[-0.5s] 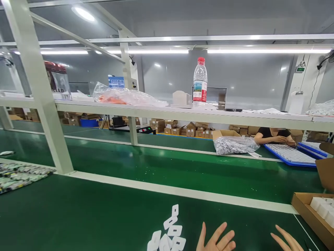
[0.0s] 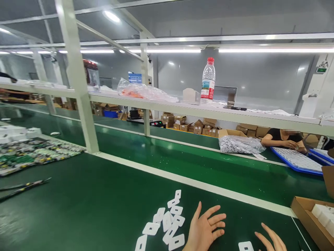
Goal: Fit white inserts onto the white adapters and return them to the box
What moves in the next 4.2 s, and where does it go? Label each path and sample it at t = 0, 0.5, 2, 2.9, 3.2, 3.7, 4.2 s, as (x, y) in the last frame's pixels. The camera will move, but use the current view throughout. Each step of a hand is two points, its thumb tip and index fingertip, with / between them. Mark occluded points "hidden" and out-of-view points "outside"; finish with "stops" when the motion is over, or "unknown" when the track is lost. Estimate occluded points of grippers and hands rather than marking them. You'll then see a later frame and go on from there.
white slotted insert: (246, 246) (246, 246) (246, 246) (246, 246) (246, 246) (246, 244) (237, 246)
left hand: (203, 200)/(219, 205) (204, 199)/(222, 206) (210, 200)/(224, 206) (207, 201)/(223, 208) (207, 201)/(223, 207) (232, 232)/(230, 221) (239, 248)/(238, 250)

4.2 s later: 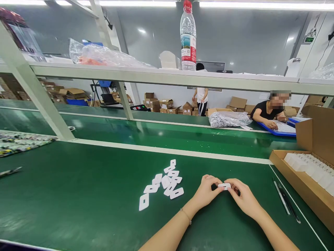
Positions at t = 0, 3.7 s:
left hand: (226, 187)/(225, 189) (233, 206)/(230, 200)
right hand: (229, 187)/(224, 185) (236, 185)/(232, 182)

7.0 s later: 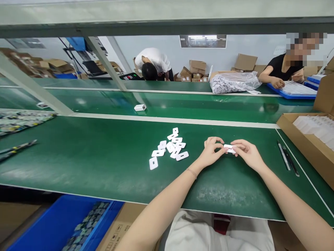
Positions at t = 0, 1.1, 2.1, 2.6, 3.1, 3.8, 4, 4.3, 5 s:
white slotted insert: (230, 149) (229, 146) (239, 141) (239, 140) (242, 139) (235, 148) (229, 154) stops
white adapter: (140, 107) (140, 107) (140, 107) hidden hidden (228, 156) (227, 155) (225, 154) (226, 147)
left hand: (226, 150)/(226, 153) (229, 148)/(228, 149) (203, 130)/(215, 128) (190, 108)/(189, 105) unknown
right hand: (232, 147)/(231, 145) (233, 146)/(231, 144) (241, 141)/(240, 138) (241, 140)/(236, 137) (243, 138)/(237, 135) (236, 146)/(233, 142) (229, 153)/(224, 150) (228, 152)/(223, 149) (228, 153)/(226, 143)

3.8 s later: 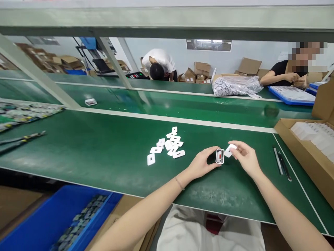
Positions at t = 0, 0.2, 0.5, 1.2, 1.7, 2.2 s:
white slotted insert: (230, 150) (223, 155) (222, 154) (224, 154) (222, 157) (221, 159)
white adapter: (220, 156) (219, 155) (217, 153) (217, 146) (214, 148) (213, 150)
right hand: (230, 148)/(228, 144) (223, 154)/(219, 151) (222, 153)/(218, 150) (222, 154)/(221, 144) (223, 155)/(219, 145) (221, 157)/(216, 152)

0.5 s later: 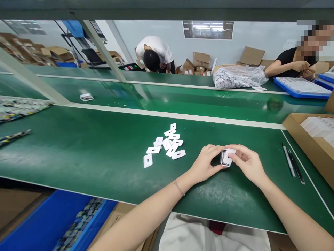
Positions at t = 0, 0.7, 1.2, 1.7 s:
right hand: (228, 155)/(223, 151) (228, 156)/(227, 144) (230, 157)/(224, 145) (227, 159)/(221, 153)

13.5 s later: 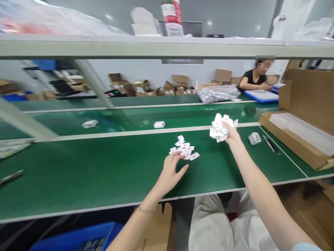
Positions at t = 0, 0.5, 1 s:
bunch of white inserts: (222, 128) (196, 144) (197, 145)
left hand: (185, 164)/(186, 159) (174, 174)/(171, 157) (172, 145)/(173, 140)
right hand: (222, 121)/(228, 118) (198, 140)/(202, 133) (209, 141)/(208, 137)

